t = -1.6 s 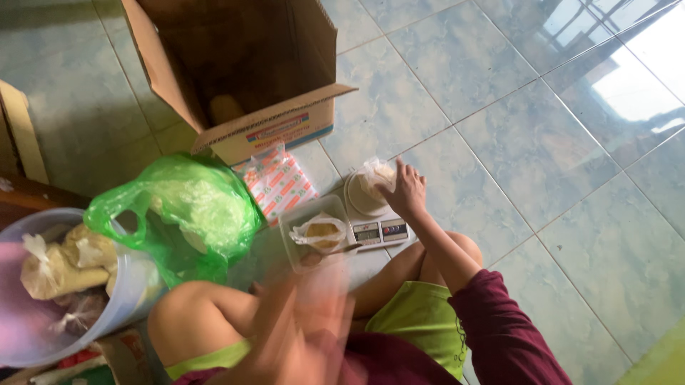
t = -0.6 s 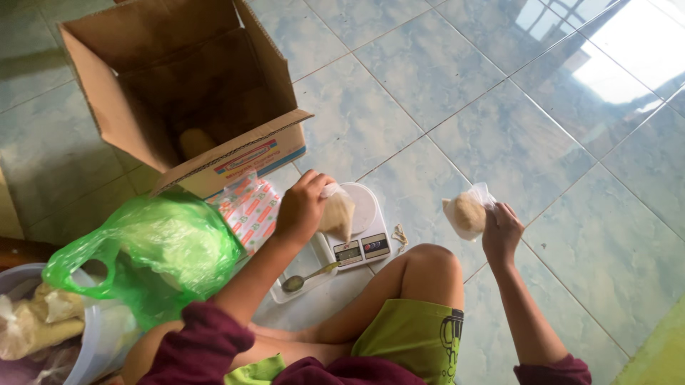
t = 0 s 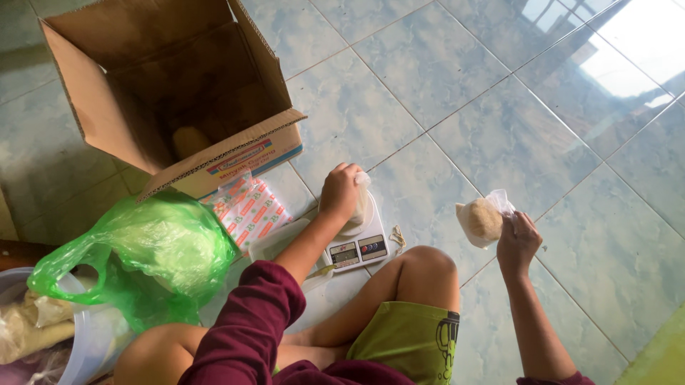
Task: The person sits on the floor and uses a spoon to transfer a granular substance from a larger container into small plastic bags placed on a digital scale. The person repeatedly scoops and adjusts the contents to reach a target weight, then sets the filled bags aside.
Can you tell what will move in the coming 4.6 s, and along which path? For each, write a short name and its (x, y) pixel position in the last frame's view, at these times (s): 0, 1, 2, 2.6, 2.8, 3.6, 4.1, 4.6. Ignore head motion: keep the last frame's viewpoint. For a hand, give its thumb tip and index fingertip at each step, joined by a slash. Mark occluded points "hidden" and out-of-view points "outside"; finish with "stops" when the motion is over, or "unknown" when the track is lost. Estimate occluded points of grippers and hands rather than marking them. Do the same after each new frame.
fuller small plastic bag of tan granules: (483, 219) (477, 220) (439, 223) (425, 220) (428, 218) (357, 202) (339, 212) (340, 211)
less full small plastic bag of tan granules: (359, 203) (358, 203) (355, 212) (355, 208) (357, 208) (302, 230) (272, 259) (274, 262)
left hand: (353, 177)/(358, 173) (371, 186)/(352, 158) (352, 198)/(346, 194) (362, 194)/(348, 170) (362, 194)/(348, 170) (286, 222)/(279, 219) (260, 254)/(258, 249) (267, 259)/(260, 249)
right hand: (508, 215)/(508, 217) (507, 214)/(507, 215) (467, 218)/(469, 215) (450, 212)/(452, 212) (453, 213)/(455, 212) (376, 192)/(373, 187) (345, 219)/(363, 188) (401, 224)/(418, 211)

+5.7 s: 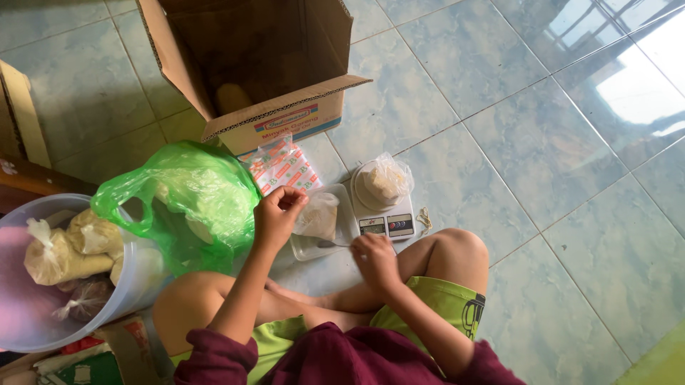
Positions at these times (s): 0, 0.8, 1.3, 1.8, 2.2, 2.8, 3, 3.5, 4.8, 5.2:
less full small plastic bag of tan granules: (317, 216) (318, 218) (320, 221) (325, 217) (328, 216) (326, 219) (326, 216) (334, 215) stops
metal spoon: (337, 245) (338, 215) (340, 216) (341, 216) (350, 208) (357, 208) (390, 187) (438, 170) (425, 161) (424, 160)
left hand: (304, 197)/(301, 197) (309, 217)/(300, 216) (309, 207)/(306, 200) (312, 206)/(320, 197) (311, 206)/(320, 197) (310, 207)/(318, 197) (314, 210)/(316, 201) (382, 182)/(388, 174) (372, 178)/(377, 173) (374, 175)/(378, 176)
right hand: (353, 249)/(355, 248) (348, 227)/(345, 219) (321, 216)/(321, 212) (360, 207)/(354, 205) (381, 202)/(376, 200) (403, 201)/(395, 198) (437, 187)/(427, 183) (489, 172)/(481, 170) (465, 155)/(458, 153) (454, 152)/(449, 151)

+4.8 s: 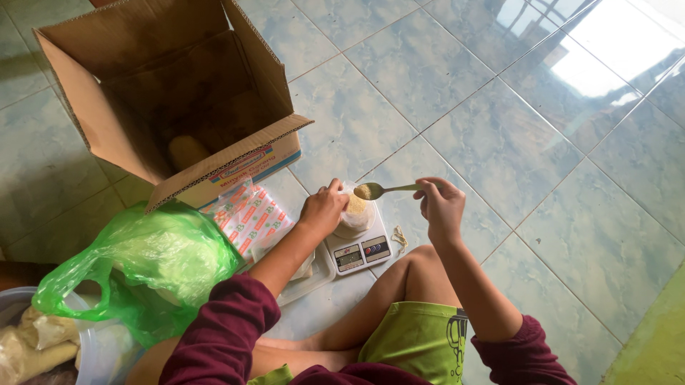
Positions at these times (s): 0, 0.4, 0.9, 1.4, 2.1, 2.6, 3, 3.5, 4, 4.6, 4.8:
metal spoon: (387, 189) (385, 190) (387, 187) (386, 188) (388, 190) (393, 198) (329, 238) (364, 232) (322, 274) (310, 284) (310, 284)
left hand: (336, 214)/(340, 210) (338, 211)/(342, 211) (338, 197)/(336, 188) (344, 196)/(334, 188) (351, 192)/(340, 187) (349, 189)/(342, 191) (301, 193)/(297, 191) (287, 302)/(250, 264) (299, 304)/(257, 272) stops
right hand: (425, 182)/(418, 180) (412, 182)/(407, 181) (414, 180)/(409, 180) (411, 183)/(407, 182) (417, 187)/(412, 184) (439, 197)/(431, 196) (368, 240)/(356, 233) (390, 252)/(385, 244) (317, 297)/(319, 283) (362, 209)/(364, 189) (371, 193)/(370, 193)

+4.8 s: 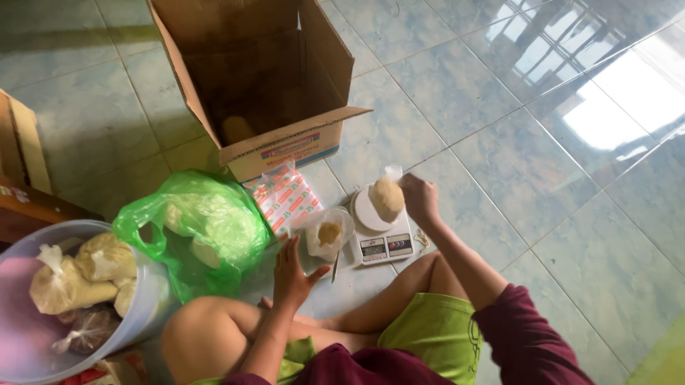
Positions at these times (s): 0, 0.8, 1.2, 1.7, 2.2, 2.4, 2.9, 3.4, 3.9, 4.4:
fuller small plastic bag of tan granules: (387, 196) (398, 188) (380, 197) (386, 193) (386, 193) (386, 193) (386, 193) (383, 194) (475, 173) (527, 215)
less full small plastic bag of tan granules: (329, 233) (329, 233) (329, 233) (329, 233) (329, 233) (329, 233) (328, 227) (316, 228) (349, 198) (392, 185)
left hand: (329, 265)/(295, 234) (328, 264)/(296, 234) (328, 264)/(296, 234) (327, 262)/(297, 231) (328, 266)/(298, 233) (330, 264)/(298, 231) (335, 241)/(327, 219) (308, 235)/(306, 223) (336, 194)/(343, 182) (383, 175)/(388, 173)
right hand: (403, 181)/(401, 181) (413, 173)/(411, 167) (397, 187)/(394, 181) (426, 198)/(437, 194) (499, 218)/(494, 217) (553, 295)/(552, 305) (467, 221)/(471, 228) (397, 190)/(397, 189) (499, 186)/(493, 173) (547, 230)/(541, 214)

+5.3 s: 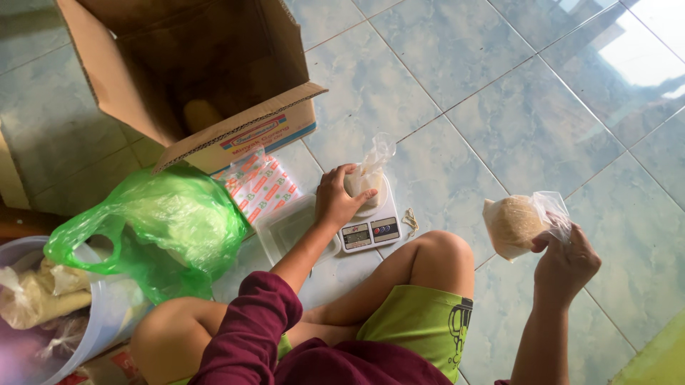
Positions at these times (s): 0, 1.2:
fuller small plastic bag of tan granules: (519, 224) (354, 247)
less full small plastic bag of tan granules: (367, 178) (346, 187)
left hand: (374, 192)/(353, 167) (347, 279)/(331, 223)
right hand: (553, 233)/(546, 217) (398, 253)/(382, 234)

